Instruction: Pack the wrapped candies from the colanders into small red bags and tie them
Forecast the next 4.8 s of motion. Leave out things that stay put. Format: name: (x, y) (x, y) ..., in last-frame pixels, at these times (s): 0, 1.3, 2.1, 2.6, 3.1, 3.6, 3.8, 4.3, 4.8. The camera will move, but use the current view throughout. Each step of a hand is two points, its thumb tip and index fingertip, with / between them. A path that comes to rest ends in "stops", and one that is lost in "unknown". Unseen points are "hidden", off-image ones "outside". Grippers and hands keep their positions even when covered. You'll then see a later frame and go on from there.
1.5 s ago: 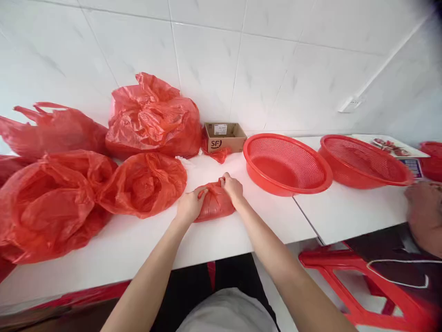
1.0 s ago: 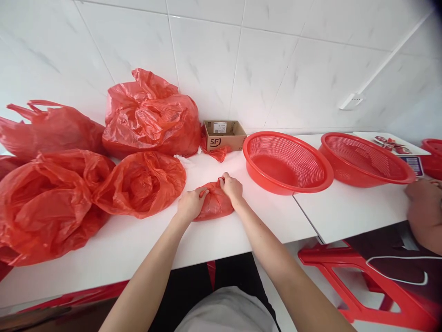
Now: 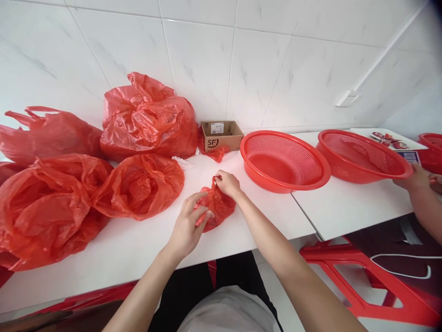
small red plastic bag: (216, 207) (212, 219) (224, 234) (203, 208) (210, 225) (213, 230) (211, 237) (206, 241) (207, 242)
left hand: (207, 212)/(211, 219) (212, 216)/(212, 208) (218, 210)/(216, 220) (206, 193)/(208, 192) (210, 210)/(206, 205) (202, 201)/(200, 198) (205, 202)/(207, 201) (203, 208)/(203, 209) (206, 208)/(205, 207)
right hand: (217, 178)/(215, 181) (204, 177)/(202, 183) (194, 175)/(173, 170) (217, 189)/(212, 179) (216, 209)/(214, 209) (208, 209)/(208, 210) (211, 207)/(207, 207) (220, 206)/(222, 210) (213, 212)/(212, 213)

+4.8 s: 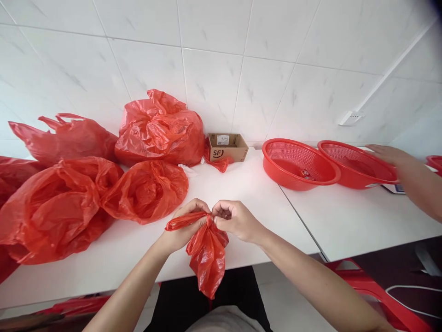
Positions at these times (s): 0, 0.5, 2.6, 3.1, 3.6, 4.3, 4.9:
small red plastic bag: hidden hidden hidden (156, 191) (172, 197) (232, 209) (210, 215)
right hand: (215, 221)/(214, 221) (214, 220)/(217, 226) (209, 237)/(211, 243) (180, 236)/(176, 219) unknown

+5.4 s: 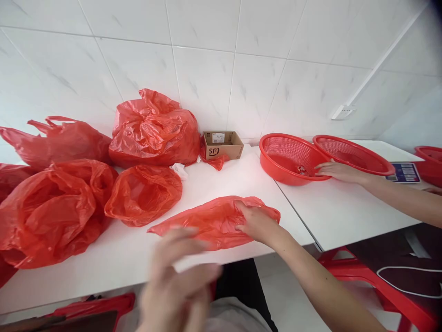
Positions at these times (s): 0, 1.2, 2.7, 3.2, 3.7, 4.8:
small red plastic bag: (215, 222) (227, 228) (223, 248) (214, 236) (226, 237) (225, 238)
red plastic colander: (294, 160) (286, 167) (269, 174) stops
red wrapped candies: hidden hidden (247, 214) (227, 222) (207, 235) (207, 235)
small red wrapped candy: hidden hidden hidden (278, 198) (277, 200) (200, 243)
right hand: (239, 227)/(233, 205) (291, 190)/(287, 181) (243, 226)/(241, 204) (230, 228)/(219, 217) (273, 200)/(268, 188) (254, 194)/(250, 189)

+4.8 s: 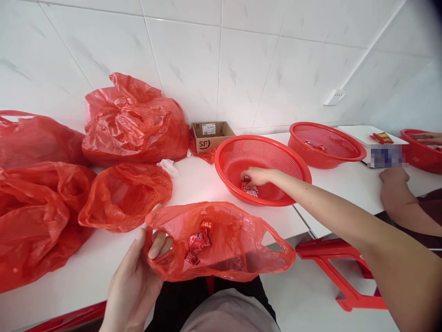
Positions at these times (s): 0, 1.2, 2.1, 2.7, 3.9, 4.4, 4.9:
small red plastic bag: (218, 242) (206, 245) (207, 254) (204, 235) (193, 218) (190, 209) (198, 226)
red and white candy packet: (250, 188) (210, 246) (210, 246) hidden hidden hidden hidden
left hand: (148, 227)/(149, 250) (137, 227)/(145, 206) (143, 255)/(133, 213) unknown
right hand: (248, 188)/(244, 182) (222, 225)/(202, 215) (259, 207)/(254, 190) (308, 184)/(306, 170) (202, 163)/(184, 156) (193, 167)/(181, 164) (209, 177)/(211, 186)

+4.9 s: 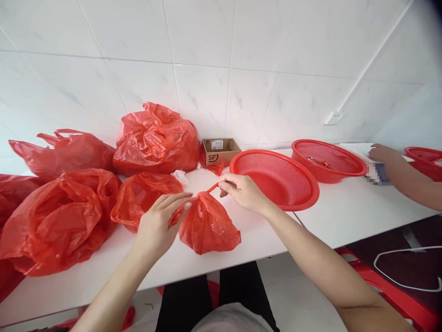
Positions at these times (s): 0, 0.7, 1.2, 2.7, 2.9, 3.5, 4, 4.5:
small red plastic bag: (209, 224) (210, 235) (210, 226) (209, 230) (206, 231) (212, 236) (215, 237) (214, 244)
left hand: (189, 208)/(193, 202) (206, 237)/(208, 241) (198, 212)/(197, 216) (180, 241)/(188, 236) (179, 247)/(189, 254) (201, 207)/(198, 224) (198, 210)/(207, 215) (207, 212)/(203, 220)
right hand: (219, 183)/(220, 191) (216, 223)/(212, 215) (223, 207)/(217, 201) (226, 189)/(225, 188) (224, 189)/(223, 188) (202, 194)/(213, 165) (210, 237)/(207, 233) (222, 188)/(217, 201)

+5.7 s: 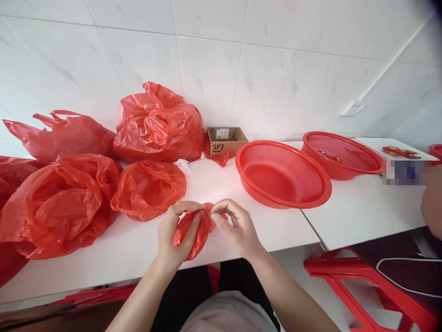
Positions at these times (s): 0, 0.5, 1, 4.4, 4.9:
small red plastic bag: (195, 231) (197, 250) (193, 249) hidden hidden
left hand: (197, 215)/(195, 210) (201, 218)/(204, 210) (206, 219)/(207, 218) unknown
right hand: (208, 221)/(207, 220) (208, 222)/(210, 218) (217, 217)/(216, 223) (209, 245)/(207, 246) (209, 241)/(206, 242)

